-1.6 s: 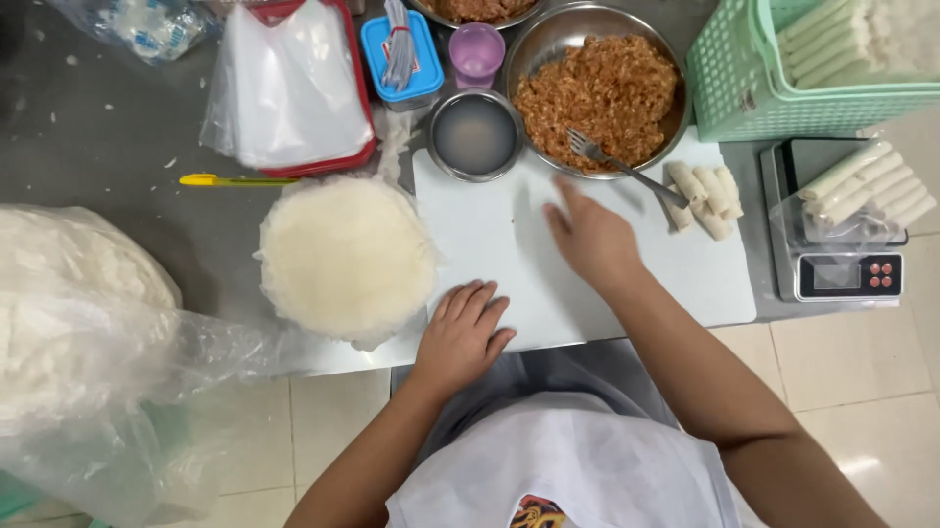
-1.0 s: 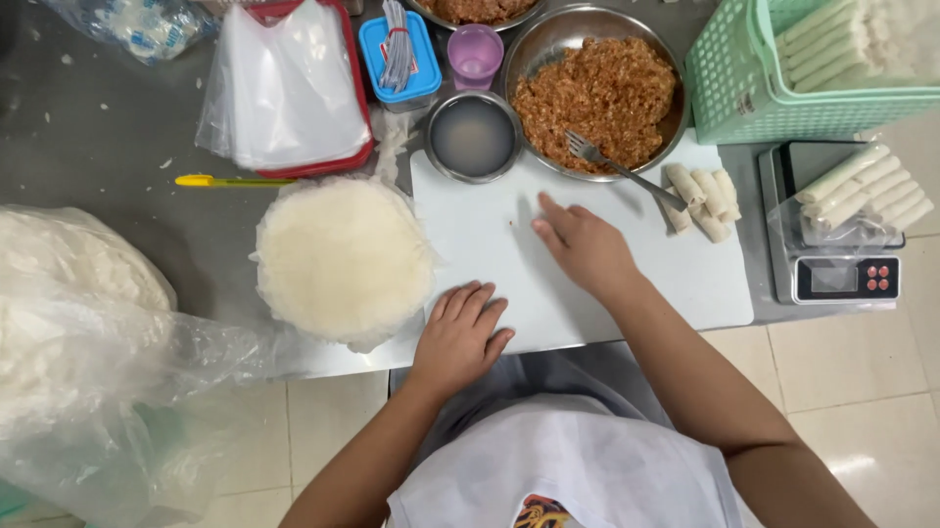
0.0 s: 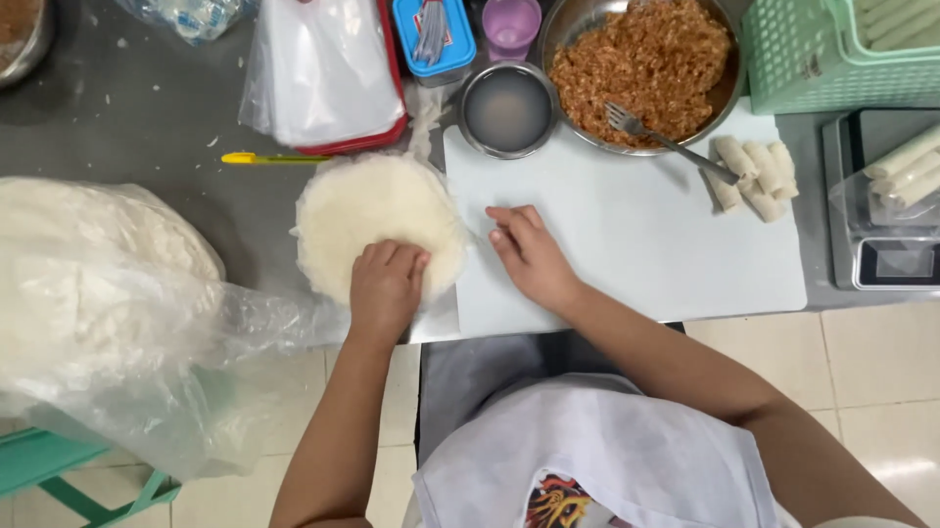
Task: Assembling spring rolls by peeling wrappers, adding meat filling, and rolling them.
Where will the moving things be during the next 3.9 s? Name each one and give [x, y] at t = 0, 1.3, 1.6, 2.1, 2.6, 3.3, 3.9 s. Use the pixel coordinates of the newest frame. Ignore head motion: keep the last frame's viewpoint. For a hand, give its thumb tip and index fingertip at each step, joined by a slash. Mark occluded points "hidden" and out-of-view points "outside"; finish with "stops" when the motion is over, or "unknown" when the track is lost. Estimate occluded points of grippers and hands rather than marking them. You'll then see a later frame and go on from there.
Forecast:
metal fork: [668, 144] [668, 144] [668, 144] [668, 144] [712, 88] [707, 100] [611, 276]
spring roll wrapper: [380, 230] [297, 208] [605, 295] [566, 255] stops
portion of meat filling: hidden hidden hidden hidden hidden [641, 102] [555, 284]
left hand: [429, 258]/[419, 257] [370, 220]/[371, 216] [554, 279]/[541, 226] [518, 302]/[517, 299] [524, 288]/[515, 274] [555, 329]/[552, 298] [562, 330]/[556, 246]
right hand: [496, 235]/[489, 211] [472, 265]/[460, 241] [597, 219]/[593, 207] [606, 323]/[603, 310] [740, 98]/[735, 82] [724, 98]/[725, 107] [633, 280]/[634, 271]

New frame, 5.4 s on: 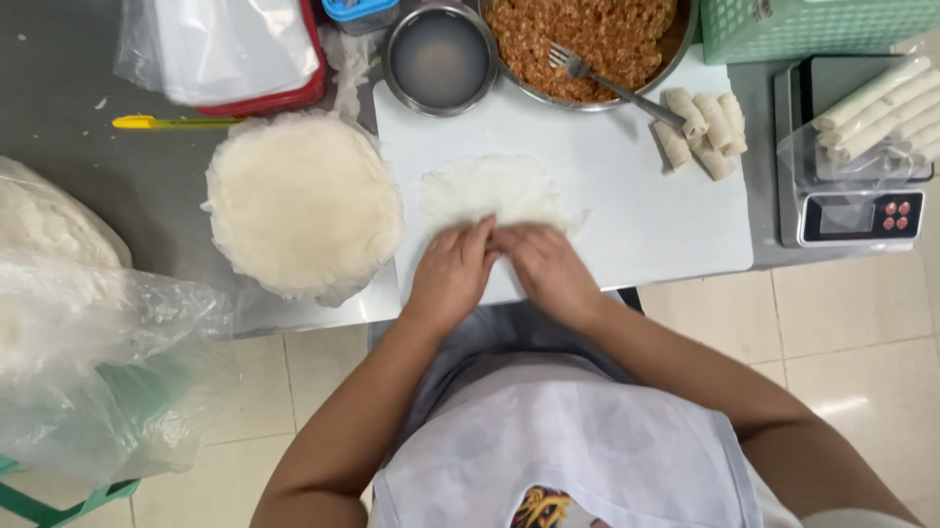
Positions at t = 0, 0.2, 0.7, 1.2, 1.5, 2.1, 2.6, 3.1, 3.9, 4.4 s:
spring roll wrapper: [492, 205] [493, 210] [492, 203] [503, 198] [491, 204] [484, 196] [487, 201] [487, 191] [484, 186] [476, 225]
left hand: [496, 253]/[489, 216] [500, 264]/[500, 225] [451, 253]/[458, 227] [502, 251]/[498, 226] [496, 246]/[505, 217] [495, 248]/[498, 226] [488, 253]/[497, 229] [491, 221]/[482, 211] [494, 208]/[491, 199] [485, 258]/[482, 249]
right hand: [507, 255]/[489, 235] [509, 261]/[500, 227] [500, 251]/[488, 237] [552, 235]/[539, 223] [517, 249]/[502, 230] [508, 198]/[498, 183] [509, 251]/[498, 246] [509, 226]/[508, 218] [496, 134]/[485, 106] [504, 248]/[496, 218]

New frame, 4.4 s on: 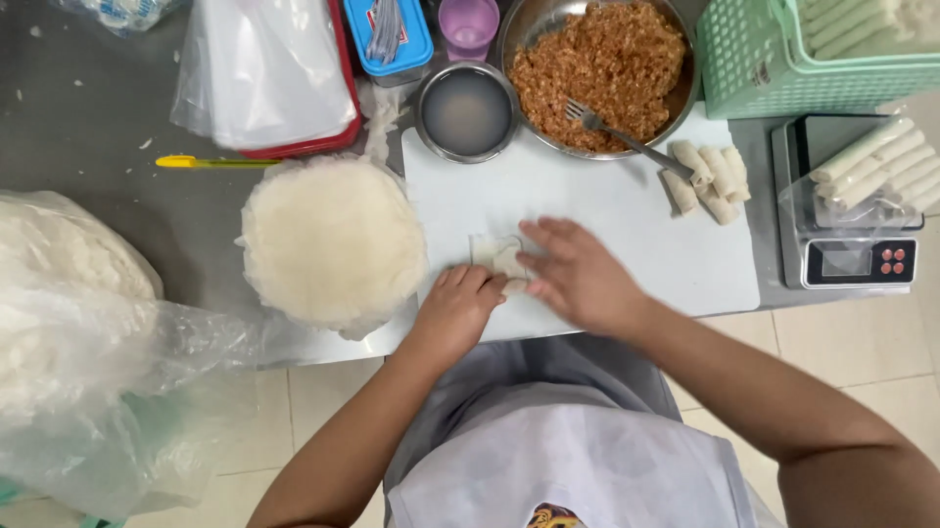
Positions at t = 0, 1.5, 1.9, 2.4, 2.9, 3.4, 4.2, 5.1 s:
spring roll wrapper: [501, 265] [503, 272] [503, 274] [504, 271] [501, 276] [500, 273] [501, 255] [577, 247]
left hand: [504, 296]/[501, 287] [504, 300]/[505, 281] [502, 300]/[504, 279] [503, 298]/[504, 279] [494, 298]/[485, 263] [493, 287]/[489, 273] [489, 241]/[483, 242] [504, 303]/[505, 255]
right hand: [526, 288]/[518, 259] [502, 252]/[484, 219] [514, 254]/[492, 226] [518, 250]/[513, 220] [506, 235]/[502, 214] [515, 295]/[512, 282] [518, 242]/[516, 238] [603, 259]/[592, 246]

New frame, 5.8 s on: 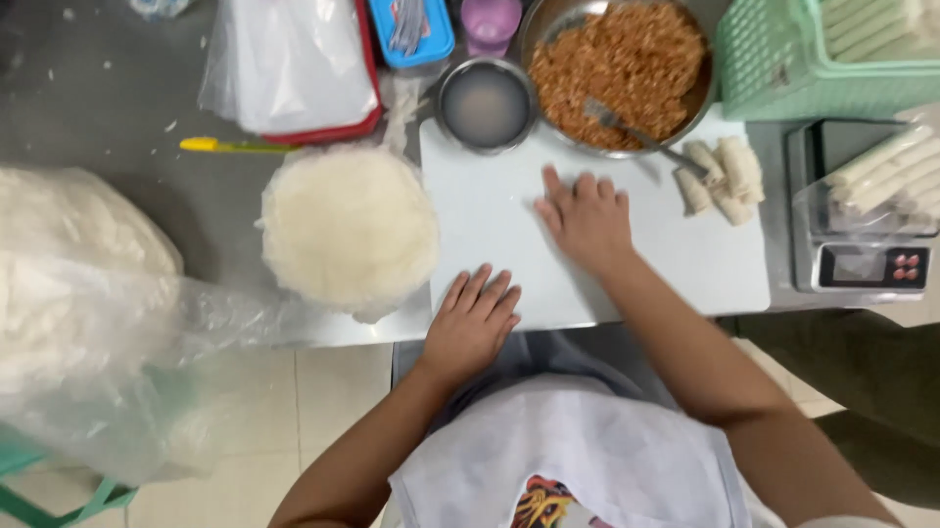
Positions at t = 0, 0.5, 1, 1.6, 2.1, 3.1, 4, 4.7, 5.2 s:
spring roll wrapper: [350, 227] [350, 227] [349, 225] [349, 224] [348, 222] [545, 299] hidden hidden hidden
left hand: [520, 319]/[519, 288] [520, 315]/[520, 288] [400, 258]/[397, 252] [398, 247]/[392, 256] [400, 248]/[391, 257] [507, 206]/[519, 215] [420, 269]/[401, 253] [397, 291]/[399, 265] [313, 198]/[283, 187]
right hand: [537, 207]/[548, 175] [528, 146]/[510, 120] [526, 227]/[526, 191] [425, 288]/[413, 270] [419, 291]/[421, 281] [526, 238]/[520, 205] [452, 261]/[446, 243] [457, 243]/[451, 227] [453, 250]/[445, 234]

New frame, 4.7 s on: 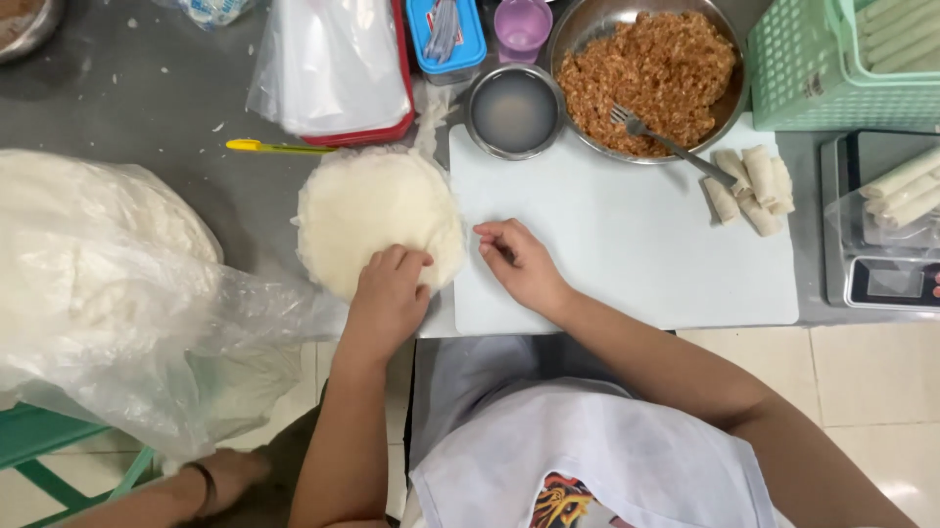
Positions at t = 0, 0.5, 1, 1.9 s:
spring roll wrapper: [380, 223] [372, 222] [363, 221] [559, 345]
left hand: [423, 292]/[426, 266] [347, 199]/[319, 188] [348, 204]/[335, 199] [497, 319]/[499, 322]
right hand: [483, 246]/[478, 231] [479, 253]/[472, 238] [475, 256]/[469, 240] [606, 332]/[590, 309]

